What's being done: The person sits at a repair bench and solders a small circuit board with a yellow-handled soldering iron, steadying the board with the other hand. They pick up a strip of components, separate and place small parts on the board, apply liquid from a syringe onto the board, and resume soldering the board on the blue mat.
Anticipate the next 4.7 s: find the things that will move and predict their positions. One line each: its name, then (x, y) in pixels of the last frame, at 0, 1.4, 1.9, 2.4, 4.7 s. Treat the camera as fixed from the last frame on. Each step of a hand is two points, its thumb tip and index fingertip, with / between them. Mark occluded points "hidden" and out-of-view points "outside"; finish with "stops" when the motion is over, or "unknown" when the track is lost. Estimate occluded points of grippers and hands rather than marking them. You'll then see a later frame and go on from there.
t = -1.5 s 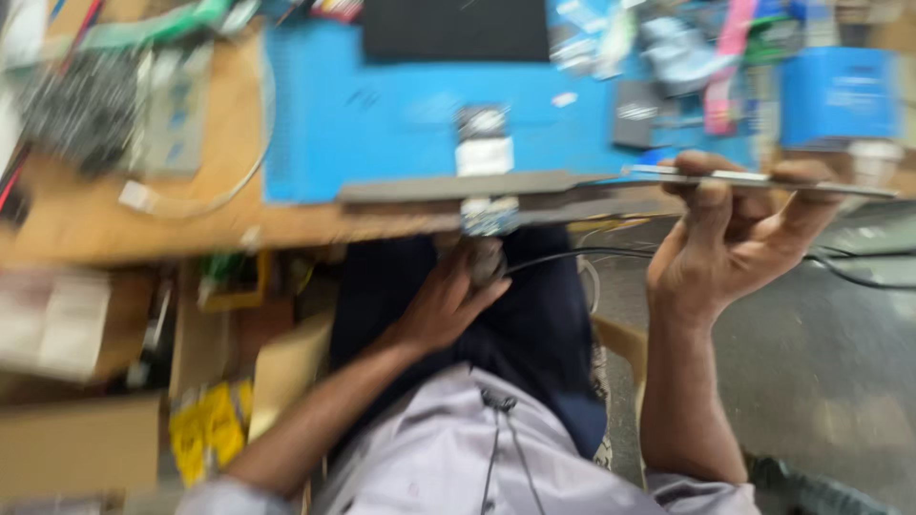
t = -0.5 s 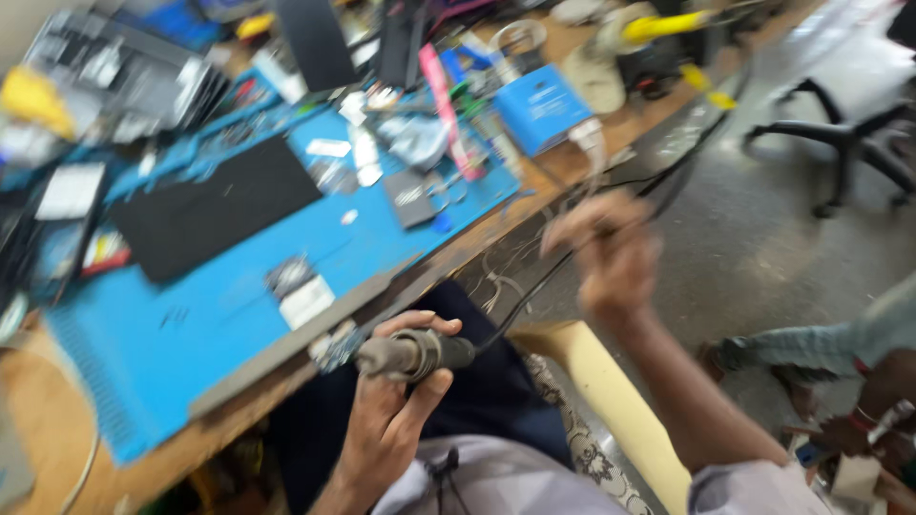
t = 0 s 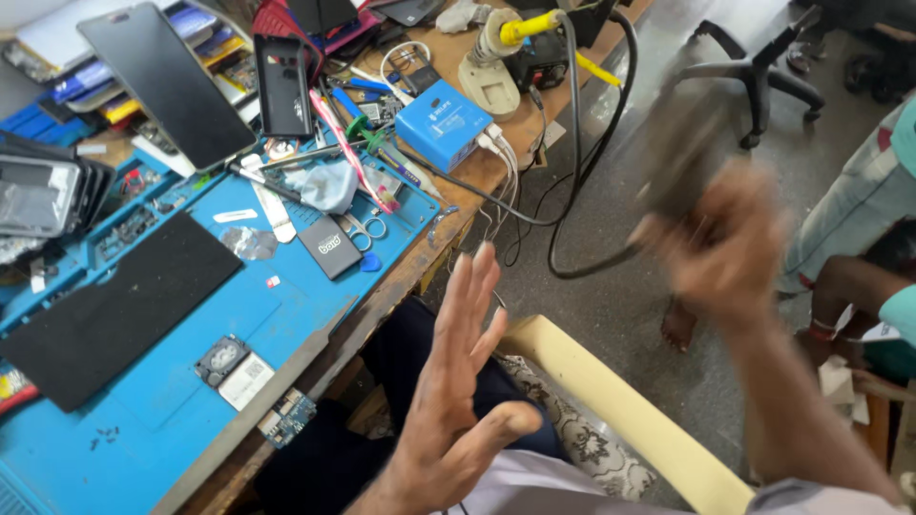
long flat metal file: (258, 412) (327, 360) (157, 340) outside outside
small phone circuit board: (255, 389) (255, 389) (255, 389) (313, 303) (278, 354)
left hand: (535, 407)/(460, 268) (283, 441)/(254, 401) (143, 480)/(86, 481) outside (272, 390)/(231, 350)

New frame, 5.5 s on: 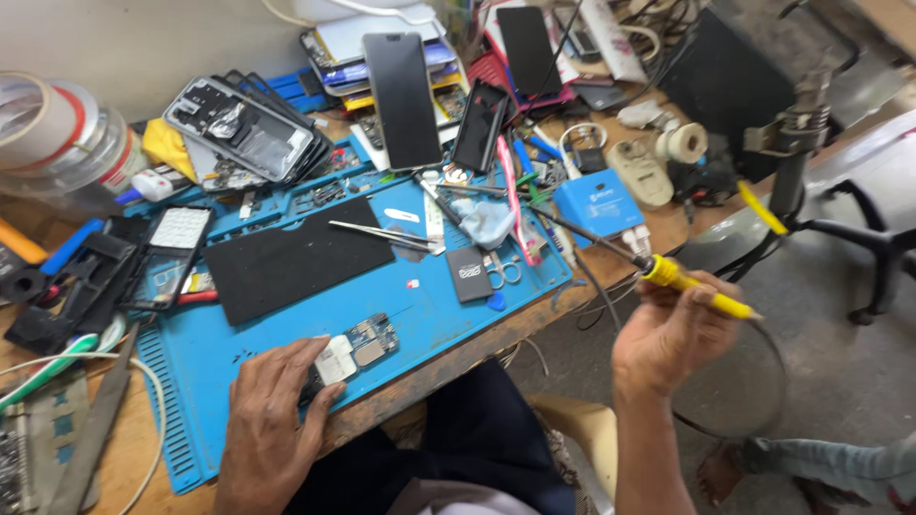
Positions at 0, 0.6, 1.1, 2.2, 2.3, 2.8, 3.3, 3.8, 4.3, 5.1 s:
yellow-handled soldering iron: (663, 272) (638, 278) (558, 314) (514, 306) (513, 305) (517, 305) (513, 305) (510, 302) (508, 301) (517, 303)
left hand: (336, 387)/(320, 339) (337, 387)/(322, 337) (347, 377)/(346, 334) stops
right hand: (706, 291)/(701, 277) (684, 283)/(654, 279) (571, 316)/(583, 304) (521, 301)/(533, 291) (522, 301)/(534, 290) (524, 299)/(537, 289) (521, 300)/(533, 290) (519, 298)/(532, 287) (517, 298)/(527, 284) (524, 299)/(537, 288)

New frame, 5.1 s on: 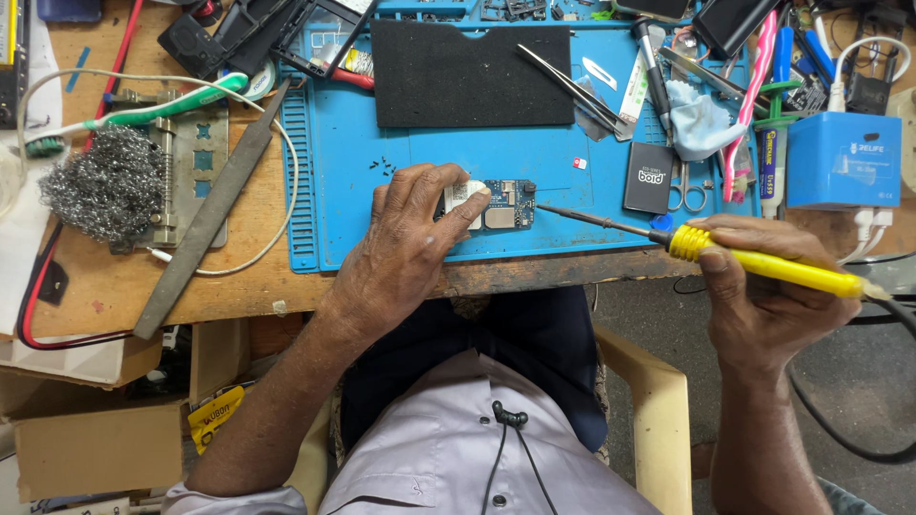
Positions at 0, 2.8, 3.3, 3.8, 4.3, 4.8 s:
yellow-handled soldering iron: (690, 243) (818, 300) (807, 294) (816, 298) (788, 252) (707, 172)
right hand: (713, 244)/(729, 238) (776, 334)/(788, 322) (766, 326)/(789, 308) (779, 333)/(809, 315) (801, 282)/(801, 262) (725, 199)/(720, 183)

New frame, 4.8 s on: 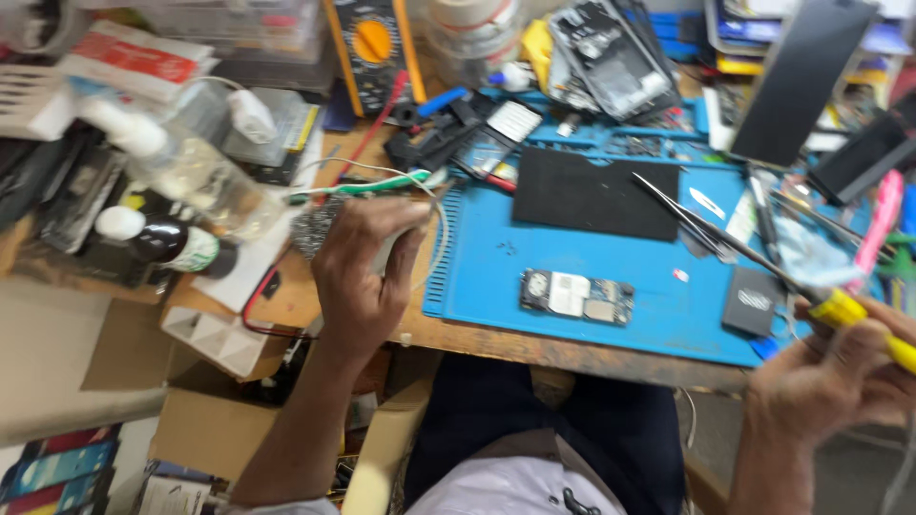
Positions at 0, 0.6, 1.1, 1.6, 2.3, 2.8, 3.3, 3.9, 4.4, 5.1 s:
yellow-handled soldering iron: (839, 310) (828, 310) (822, 309) (821, 310) (826, 308) (817, 306) (811, 305) (736, 318) stops
flat strip wound with solder wire: hidden hidden hidden hidden (509, 185) (523, 177) (595, 179) (610, 234) stops
black rectangular pad: (595, 193) (595, 193) (595, 193) (595, 193) (601, 196) (622, 190) (600, 199) stops
black plastic phone cover: (438, 136) (438, 136) (417, 137) (426, 111) hidden hidden (438, 139) stops
left hand: (426, 225)/(422, 212) (495, 181)/(508, 176) (502, 179)/(506, 160) (495, 174)/(501, 167) (481, 171)/(488, 171) (482, 176)/(502, 164) (542, 182)/(563, 165) (549, 231)/(575, 222) (540, 264)/(581, 256) (537, 268)/(580, 258)
right hand: (861, 342)/(856, 325) (849, 340)/(865, 336) (843, 333)/(841, 328) (842, 331)/(836, 326) (843, 333)/(854, 327) (845, 321)/(840, 320) (840, 316)/(842, 312) (752, 320)/(760, 320) (750, 325)/(760, 326) (748, 325)/(756, 329)

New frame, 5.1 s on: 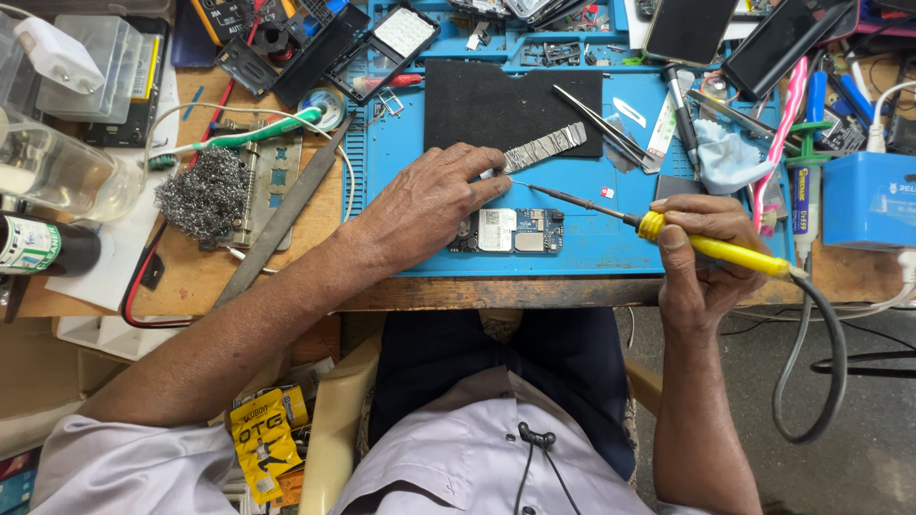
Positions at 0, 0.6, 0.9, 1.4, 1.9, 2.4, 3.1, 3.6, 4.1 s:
yellow-handled soldering iron: (653, 226) (645, 212) (718, 194) (832, 267) (778, 270) (730, 273) (743, 275) (755, 276) (642, 229)
left hand: (462, 199)/(505, 182) (464, 200)/(506, 180) (445, 196)/(498, 172) (413, 240)/(419, 198) (408, 253)/(409, 209) (420, 250)/(423, 206) (425, 251)/(422, 206) (430, 250)/(430, 203) (439, 250)/(435, 203)
right hand: (668, 226)/(676, 229) (662, 211)/(664, 214) (743, 186)/(745, 189) (908, 291)/(863, 268) outside (774, 285)/(774, 289) outside (790, 303)/(803, 283) (652, 238)/(664, 228)

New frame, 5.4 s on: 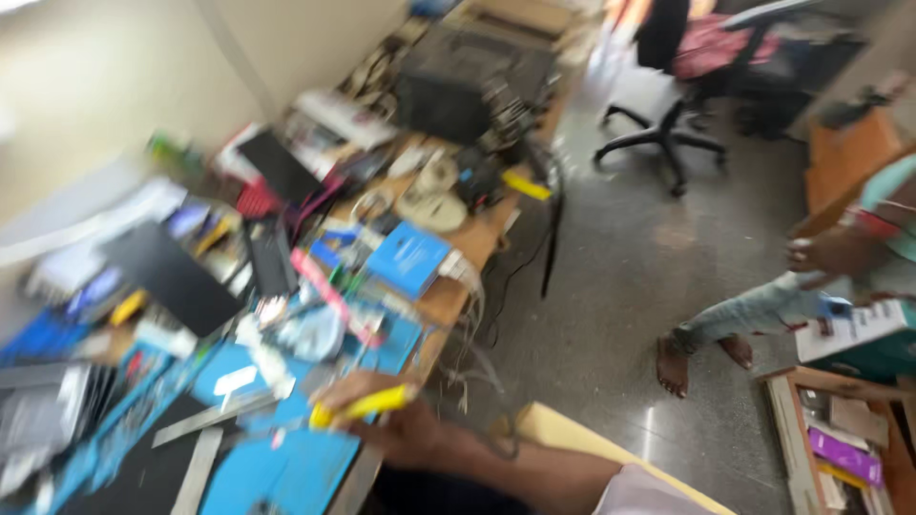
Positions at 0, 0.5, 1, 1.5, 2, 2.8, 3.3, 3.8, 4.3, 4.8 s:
yellow-handled soldering iron: (323, 416) (312, 420) (323, 406) (329, 374) (342, 376) (320, 423) (324, 420) (310, 433) (348, 353) (411, 293)
flat strip wound with solder wire: (196, 473) (196, 473) (196, 473) (196, 473) (196, 473) (216, 466) (217, 465) (219, 464) (198, 465) (203, 474)
right hand: (338, 431)/(337, 416) (324, 443)/(324, 417) (329, 415)/(331, 398) (339, 382)/(338, 370) (352, 368)/(352, 362) (326, 414)/(333, 397) (329, 410)/(337, 395) (312, 423)/(323, 404) (353, 332)/(356, 331) (433, 259)/(419, 282)

